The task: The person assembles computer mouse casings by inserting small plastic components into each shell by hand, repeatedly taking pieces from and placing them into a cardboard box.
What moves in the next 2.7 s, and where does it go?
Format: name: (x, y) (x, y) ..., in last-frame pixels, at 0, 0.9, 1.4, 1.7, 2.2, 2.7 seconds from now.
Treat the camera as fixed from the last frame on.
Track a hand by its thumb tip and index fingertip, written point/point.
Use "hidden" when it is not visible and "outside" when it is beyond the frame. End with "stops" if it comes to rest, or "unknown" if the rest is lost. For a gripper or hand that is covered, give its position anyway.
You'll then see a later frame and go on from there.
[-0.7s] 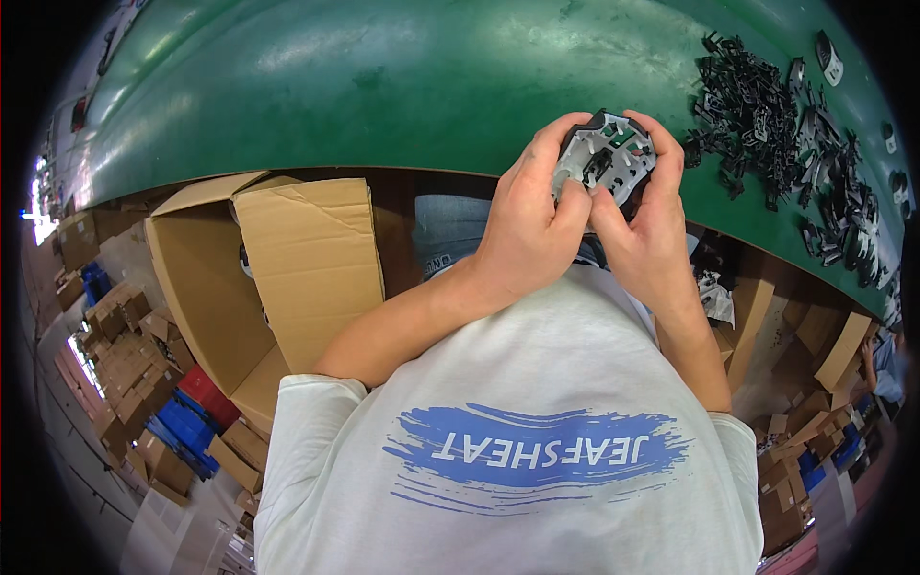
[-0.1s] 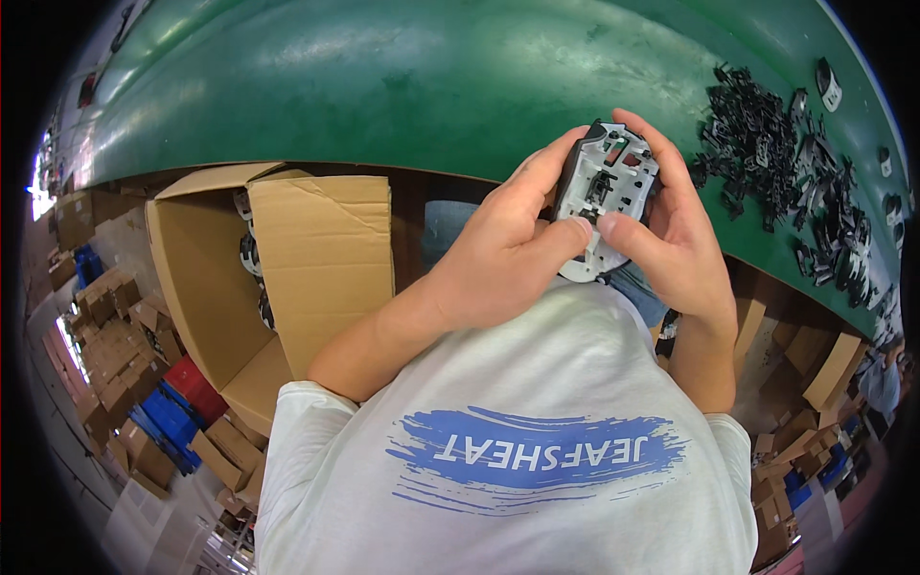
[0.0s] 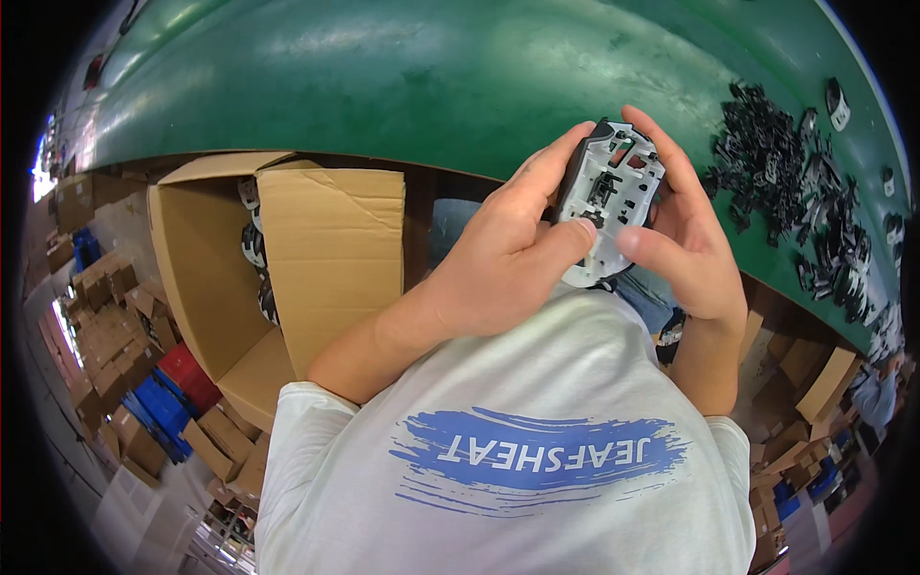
black and grey mouse casing: (607, 201) (225, 237) (321, 186) hidden hidden hidden
left hand: (586, 220)/(587, 137) (222, 249)/(217, 229) (353, 196)/(322, 176) (361, 180)/(327, 163) (193, 141)/(178, 131) outside
right hand: (624, 233)/(625, 117) (512, 114)/(497, 65) (514, 106)/(498, 89) (516, 110)/(498, 91) (571, 153)/(559, 128) (660, 208)/(665, 186)

